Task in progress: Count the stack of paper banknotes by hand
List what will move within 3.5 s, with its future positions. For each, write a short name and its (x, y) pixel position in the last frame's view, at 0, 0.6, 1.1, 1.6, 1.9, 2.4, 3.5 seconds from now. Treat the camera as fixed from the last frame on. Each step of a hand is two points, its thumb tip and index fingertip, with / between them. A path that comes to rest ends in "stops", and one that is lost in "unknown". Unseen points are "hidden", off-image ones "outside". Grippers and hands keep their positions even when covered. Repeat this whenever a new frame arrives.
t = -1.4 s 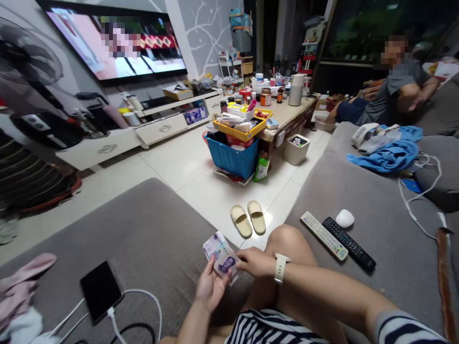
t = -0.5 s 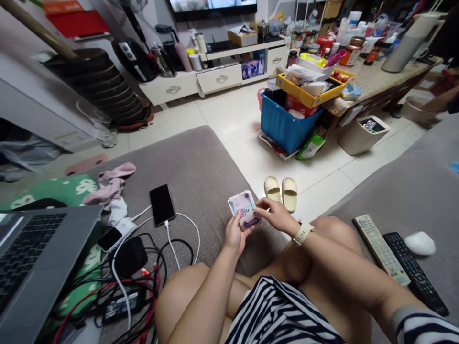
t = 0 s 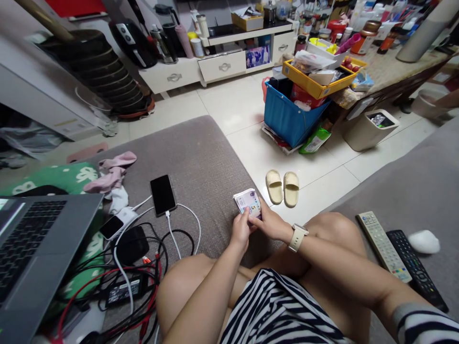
stack of purple banknotes: (247, 204) (252, 206) (252, 207) (249, 206) (247, 206) (252, 217) (253, 217)
right hand: (250, 219)/(252, 198) (261, 203)/(266, 206) (261, 203)/(267, 206) (261, 203)/(265, 206) stops

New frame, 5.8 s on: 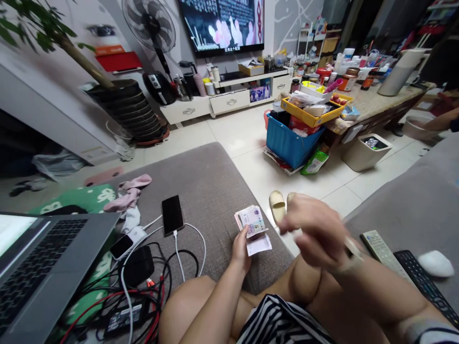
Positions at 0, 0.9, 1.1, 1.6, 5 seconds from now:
right hand: (295, 240)/(282, 235) (258, 220)/(266, 223) (258, 219)/(267, 223) (257, 221)/(267, 225) (253, 226)/(254, 230)

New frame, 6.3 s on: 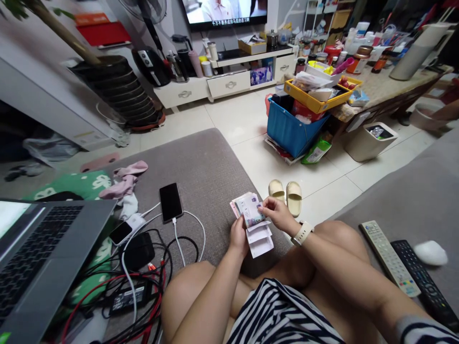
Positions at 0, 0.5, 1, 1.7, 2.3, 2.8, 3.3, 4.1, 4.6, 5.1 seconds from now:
right hand: (259, 210)/(264, 210) (258, 211)/(260, 214) (260, 207)/(266, 210) (258, 211)/(262, 214) (257, 214)/(260, 216) (259, 211)/(260, 219) (259, 208)/(263, 210) (259, 210)/(262, 218) (259, 209)/(265, 211) (260, 209)/(265, 212)

